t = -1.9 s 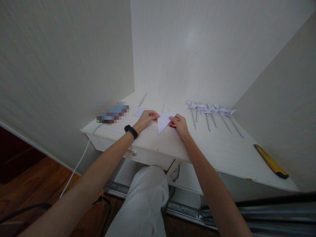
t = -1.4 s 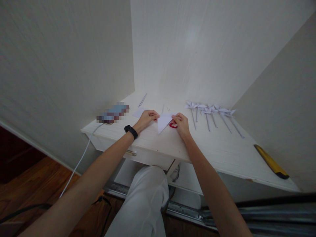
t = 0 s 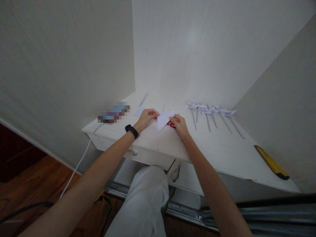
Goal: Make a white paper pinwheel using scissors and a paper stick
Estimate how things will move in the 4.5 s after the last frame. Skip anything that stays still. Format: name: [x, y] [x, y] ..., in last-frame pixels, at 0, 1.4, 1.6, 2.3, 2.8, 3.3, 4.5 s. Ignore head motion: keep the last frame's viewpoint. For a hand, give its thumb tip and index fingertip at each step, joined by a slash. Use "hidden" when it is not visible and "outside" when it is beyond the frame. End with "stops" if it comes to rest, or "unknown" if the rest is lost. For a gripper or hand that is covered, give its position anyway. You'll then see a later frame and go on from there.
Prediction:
folded white paper triangle: [163, 120] [168, 119] [168, 118] [167, 116] [167, 114] [165, 111] [161, 108]
left hand: [161, 115]/[159, 116] [162, 117]/[160, 118] [162, 117]/[160, 118] [162, 117]/[160, 118] [161, 115]/[159, 117] [161, 114]/[158, 115] [156, 110]/[155, 111]

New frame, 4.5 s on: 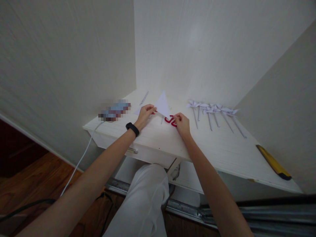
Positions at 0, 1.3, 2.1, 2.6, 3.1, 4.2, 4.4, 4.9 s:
folded white paper triangle: [162, 106] [161, 118] [162, 114] [166, 108] [169, 95] [155, 88] stops
red-handled scissors: [169, 118] [176, 114] [175, 117] [180, 114] [184, 100] [172, 106] stops
left hand: [157, 108]/[156, 109] [159, 112]/[160, 110] [154, 105]/[155, 102] [167, 119]/[167, 117] [176, 107]/[174, 109] [169, 96]/[165, 104] stops
right hand: [174, 116]/[173, 118] [176, 118]/[181, 114] [169, 118]/[170, 120] [172, 115]/[173, 116] [174, 102]/[175, 105] [173, 103]/[167, 115] [171, 104]/[166, 117] [170, 105]/[166, 117]

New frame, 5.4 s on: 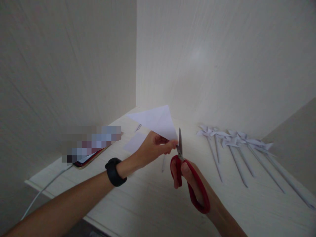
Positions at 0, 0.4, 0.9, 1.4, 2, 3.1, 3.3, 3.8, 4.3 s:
right hand: [184, 163]/[171, 176] [185, 163]/[176, 180] [183, 161]/[178, 181] [184, 162]/[176, 180] [183, 162]/[177, 180] [180, 162]/[178, 179] [179, 162]/[177, 179] [178, 162]/[180, 183] [176, 160]/[181, 182]

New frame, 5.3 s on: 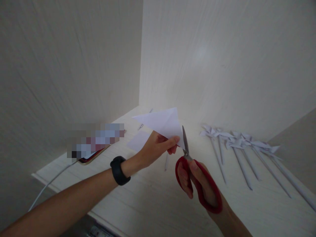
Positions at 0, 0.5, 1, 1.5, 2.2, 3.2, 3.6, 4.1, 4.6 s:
folded white paper triangle: [165, 123] [165, 123] [164, 123] [165, 123] [166, 125] [180, 151] [179, 139] [182, 158] [179, 161]
red-handled scissors: [189, 160] [189, 160] [188, 160] [188, 160] [189, 159] [204, 148] [209, 147] [208, 148] [204, 152]
left hand: [183, 136]/[174, 148] [184, 137]/[175, 149] [184, 137]/[175, 149] [183, 138]/[174, 149] [183, 139]/[175, 150] [185, 177]/[182, 172] [183, 142]/[184, 143] [187, 154]/[187, 153] [186, 141]/[183, 142]
right hand: [190, 159]/[186, 186] [192, 161]/[185, 184] [189, 160]/[184, 185] [186, 160]/[188, 186] [186, 158]/[188, 184] [191, 150]/[195, 162] [194, 150]/[195, 156] [189, 153]/[193, 158] [184, 159]/[190, 161]

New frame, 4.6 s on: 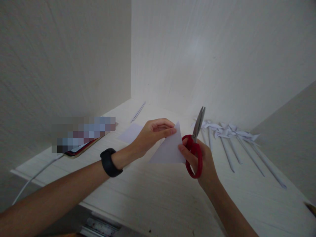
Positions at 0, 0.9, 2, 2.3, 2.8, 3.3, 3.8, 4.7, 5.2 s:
folded white paper triangle: [171, 149] [167, 146] [170, 126] [170, 116] [165, 105] [162, 103] [165, 107] stops
red-handled scissors: [195, 140] [198, 135] [211, 137] [201, 136] [192, 138] [179, 150] [174, 153] stops
left hand: [178, 130]/[176, 131] [174, 128]/[172, 130] [183, 158]/[186, 146] [175, 126]/[171, 134] [165, 112]/[160, 114] [162, 109]/[157, 101] [164, 113]/[160, 104] stops
right hand: [176, 147]/[182, 149] [184, 138]/[184, 142] [194, 136]/[196, 140] [185, 138]/[186, 143] [198, 137]/[180, 150] [185, 151]/[176, 172] [182, 155]/[179, 175] [181, 153]/[178, 172] [180, 152]/[179, 172]

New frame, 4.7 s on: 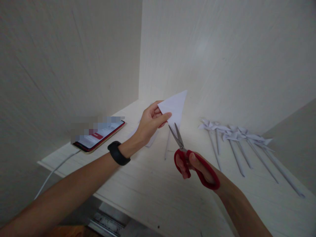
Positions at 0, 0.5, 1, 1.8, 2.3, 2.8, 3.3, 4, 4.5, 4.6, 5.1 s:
folded white paper triangle: [174, 109] [174, 109] [174, 109] [174, 110] [174, 110] [174, 110] [174, 110] [175, 113] [187, 141] [190, 138] [189, 141]
red-handled scissors: [184, 151] [184, 151] [184, 151] [184, 151] [184, 151] [184, 151] [184, 150] [199, 140] [213, 134] [217, 134] [229, 135]
left hand: [174, 115]/[170, 107] [174, 115]/[170, 106] [174, 114]/[170, 107] [174, 115]/[170, 108] [173, 114]/[170, 108] [174, 115]/[170, 109] [174, 115]/[170, 108] [175, 117]/[172, 112] [186, 146]/[186, 142] [187, 149]/[184, 145] [180, 136]/[178, 134]
right hand: [192, 152]/[187, 171] [191, 152]/[189, 172] [191, 151]/[190, 172] [187, 153]/[189, 173] [187, 153]/[189, 171] [184, 155]/[189, 169] [181, 155]/[189, 168] [196, 140]/[193, 156] [198, 136]/[202, 144] [201, 135]/[205, 144] [223, 131]/[215, 133]

